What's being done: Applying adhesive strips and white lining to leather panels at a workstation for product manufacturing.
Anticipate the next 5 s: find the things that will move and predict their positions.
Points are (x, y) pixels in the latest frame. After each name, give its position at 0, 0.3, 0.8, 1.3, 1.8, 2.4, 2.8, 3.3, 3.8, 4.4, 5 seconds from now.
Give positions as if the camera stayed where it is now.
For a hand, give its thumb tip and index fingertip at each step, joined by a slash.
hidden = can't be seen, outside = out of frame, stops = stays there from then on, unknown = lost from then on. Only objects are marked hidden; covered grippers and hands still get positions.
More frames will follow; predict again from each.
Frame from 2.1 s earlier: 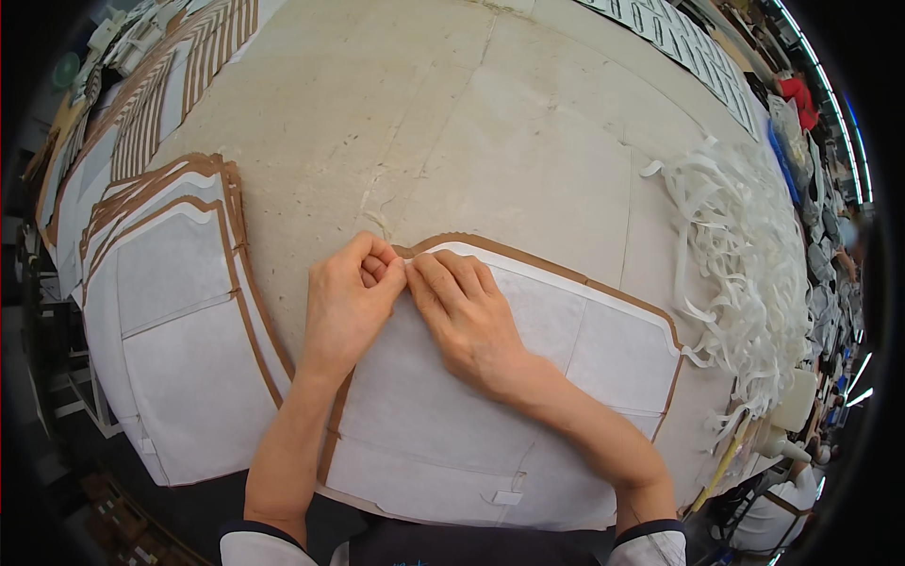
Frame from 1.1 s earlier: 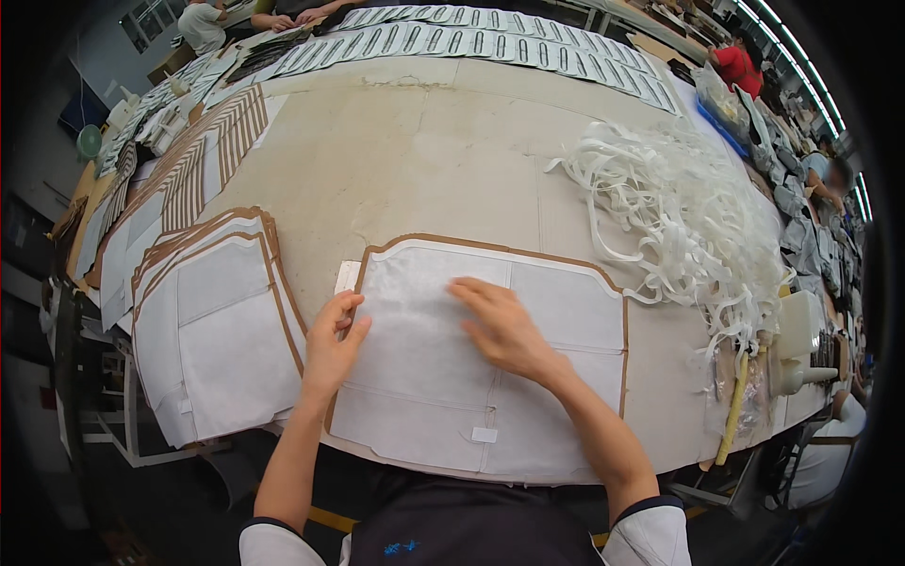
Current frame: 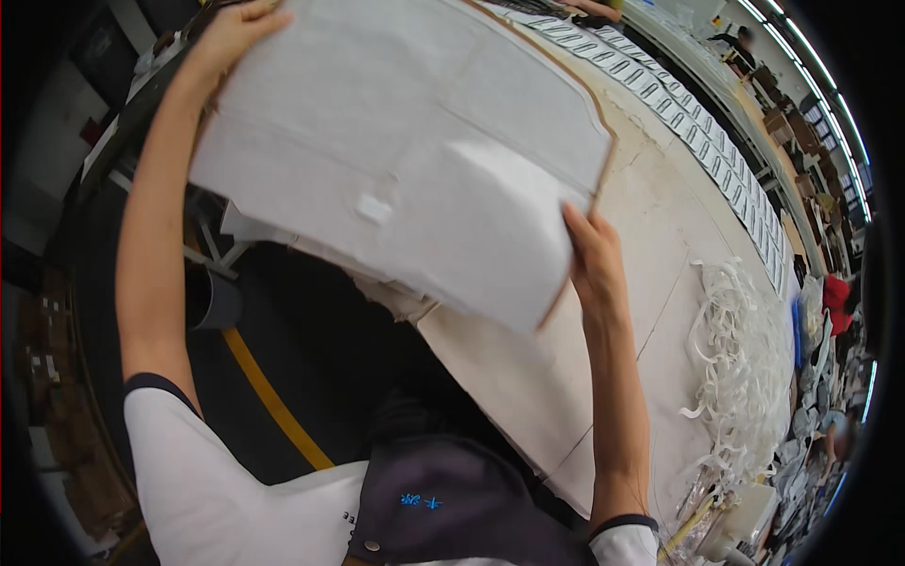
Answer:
white-lined brown leather panel: (410, 149) (367, 170) (342, 167) stops
small fanned stack of lined panels: hidden hidden hidden (292, 7) (292, 7) (292, 7) (292, 7) (290, 8) outside outside outside
left hand: (293, 19)/(292, 15) (227, 112)/(190, 106) (279, 380)/(271, 369) (220, 221)/(221, 212) (168, 323)/(173, 318) (191, 130)/(195, 130) (268, 25)/(267, 9) (284, 38)/(290, 18) outside/(267, 3) outside (262, 23)/(276, 19)
right hand: (567, 204)/(555, 196) (484, 197)/(483, 196) (578, 252)/(572, 251) (560, 397)/(571, 367) (554, 416)/(569, 374) (426, 64)/(429, 63) (321, 20)/(331, 23) (334, 12)/(340, 18) (320, 11)/(328, 15) outside outside

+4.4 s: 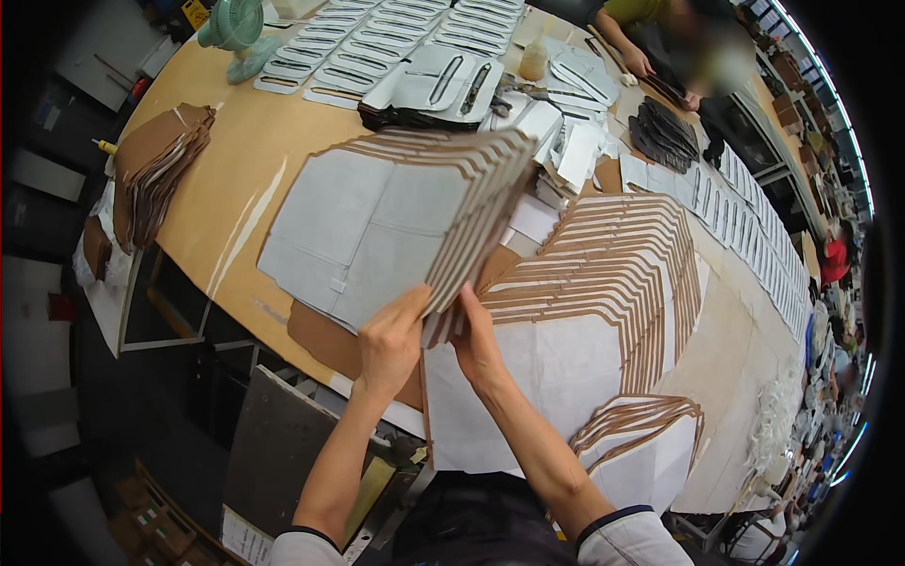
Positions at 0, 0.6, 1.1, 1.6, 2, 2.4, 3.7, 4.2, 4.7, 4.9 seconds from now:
small fanned stack of lined panels: (396, 226) (345, 237) (620, 452) (721, 455) (741, 394) (743, 365) stops
large fanned stack of lined panels: (573, 318) (573, 318) (573, 318) (573, 318) (573, 318) (573, 318) (602, 327) (663, 349) (627, 316) (609, 304)
left hand: (415, 310)/(422, 287) (336, 293)/(365, 280) unknown
right hand: (452, 291)/(444, 287) (361, 268)/(375, 268) (689, 489)/(691, 467) (741, 486)/(742, 473) (784, 423)/(784, 416) (737, 431)/(735, 427) (642, 372)/(639, 362) (679, 420)/(682, 411) (691, 307)/(687, 301) (686, 285)/(693, 283)

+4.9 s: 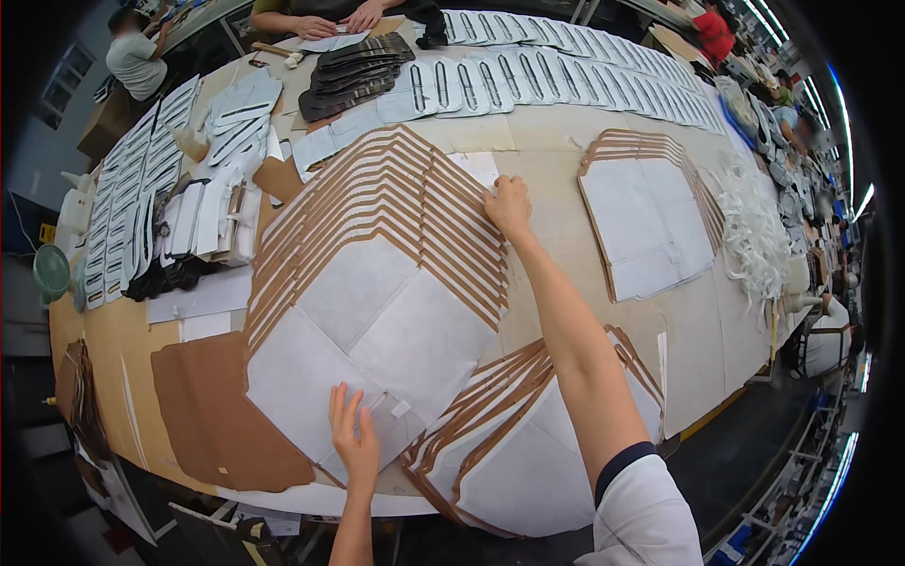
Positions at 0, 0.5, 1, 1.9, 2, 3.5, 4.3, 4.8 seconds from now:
large fanned stack of lined panels: (375, 297) (373, 296) (366, 288) (353, 257) (406, 242) (642, 217) stops
left hand: (365, 409)/(362, 393) (349, 403)/(349, 389) (375, 299)/(344, 254) unknown
right hand: (486, 192)/(498, 182) (477, 203)/(476, 199) (440, 323)/(423, 276) unknown

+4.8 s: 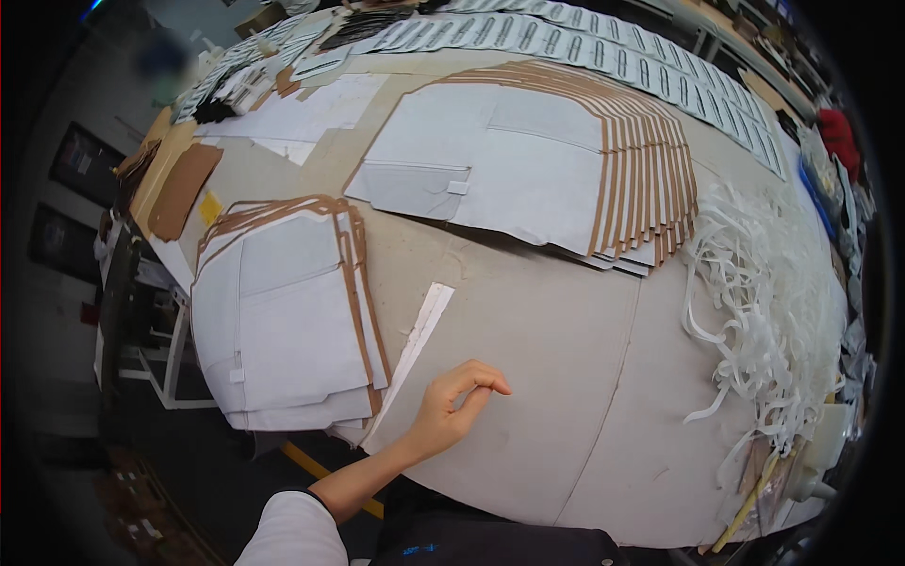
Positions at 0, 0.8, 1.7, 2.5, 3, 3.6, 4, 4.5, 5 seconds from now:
white-lined brown leather panel: (279, 323) (272, 312) (266, 303) stops
pile of lined leather panels: (287, 318) (283, 315) (273, 302) stops
white-lined brown leather panel: hidden hidden hidden (478, 136) (627, 225) (530, 397) (538, 404) stops
white adhesive strip: hidden hidden hidden hidden hidden hidden (672, 266) (682, 282) (766, 290)
left hand: (483, 389)/(498, 389) (218, 368)/(227, 343) (178, 375)/(180, 369) (528, 212)/(523, 182) (451, 175)/(484, 172) (457, 270)/(459, 248) (673, 289)/(656, 277) (681, 305)/(669, 305) (701, 272)/(705, 252)
right hand: (562, 416)/(561, 412) (576, 445)/(578, 436) (563, 543)/(559, 533) (568, 117)/(564, 114) (706, 453)/(727, 457) (574, 536)/(580, 531) (684, 419)/(685, 415) (697, 262)/(698, 256) (773, 298)/(769, 291)

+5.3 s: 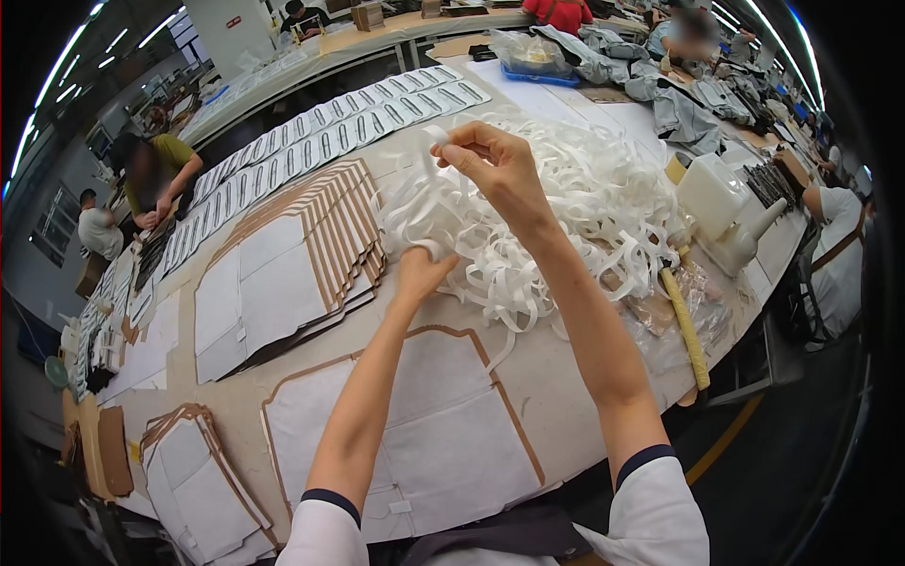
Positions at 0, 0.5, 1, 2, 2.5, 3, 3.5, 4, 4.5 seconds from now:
white adhesive strip: (430, 167) (385, 225) (295, 233) (354, 430) (354, 447) (354, 444) (352, 368) stops
tangled heap of white strips: (544, 215) (550, 219) (564, 194) (502, 234) stops
left hand: (442, 256)/(432, 259) (394, 217)/(400, 217) (279, 231)/(296, 221) (292, 430)/(307, 425) (374, 499)/(378, 488) (331, 444)/(330, 445) (329, 374)/(326, 379) stops
right hand: (440, 157)/(433, 156) (428, 217)/(416, 182) (494, 144)/(490, 121) (410, 420)/(417, 428) (345, 456)/(345, 465) (365, 447)/(377, 455) (373, 357)/(385, 360) (378, 355)/(392, 353) (376, 357)/(391, 355)

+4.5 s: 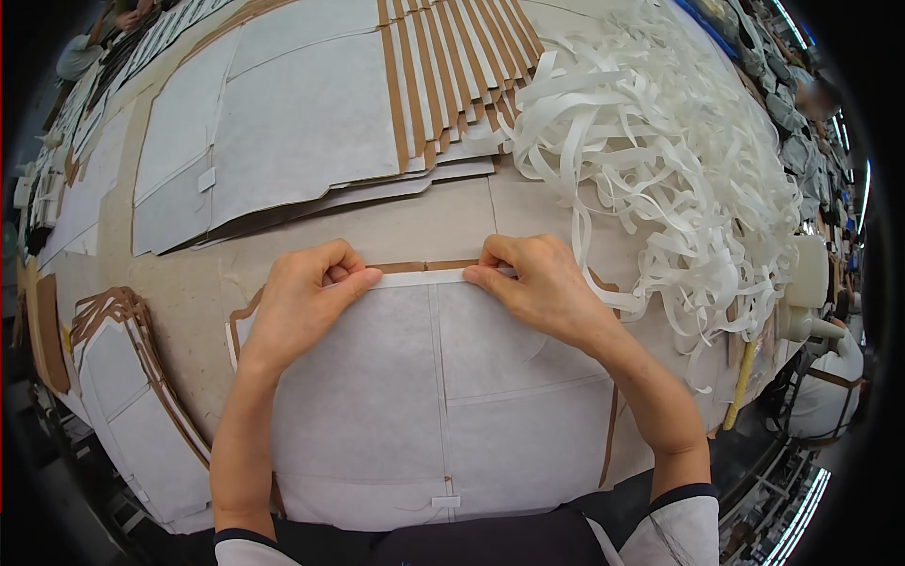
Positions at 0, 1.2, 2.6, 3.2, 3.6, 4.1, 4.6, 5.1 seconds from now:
white adhesive strip: (424, 277) (431, 268) (423, 281) (439, 277) (444, 278) (437, 273) stops
left hand: (372, 273)/(353, 283) (376, 297)/(400, 268) (410, 331)/(450, 281) (515, 328)/(545, 284) (535, 323)/(564, 282) (534, 325)/(575, 284) (530, 326)/(588, 292) (542, 328)/(591, 296)
right hand: (472, 274)/(492, 276) (463, 271)/(490, 268) (565, 274)/(573, 283) (593, 296)/(599, 303) (590, 289)/(595, 302) (596, 293)/(599, 299) (618, 297)/(616, 295) (613, 323)/(610, 310)

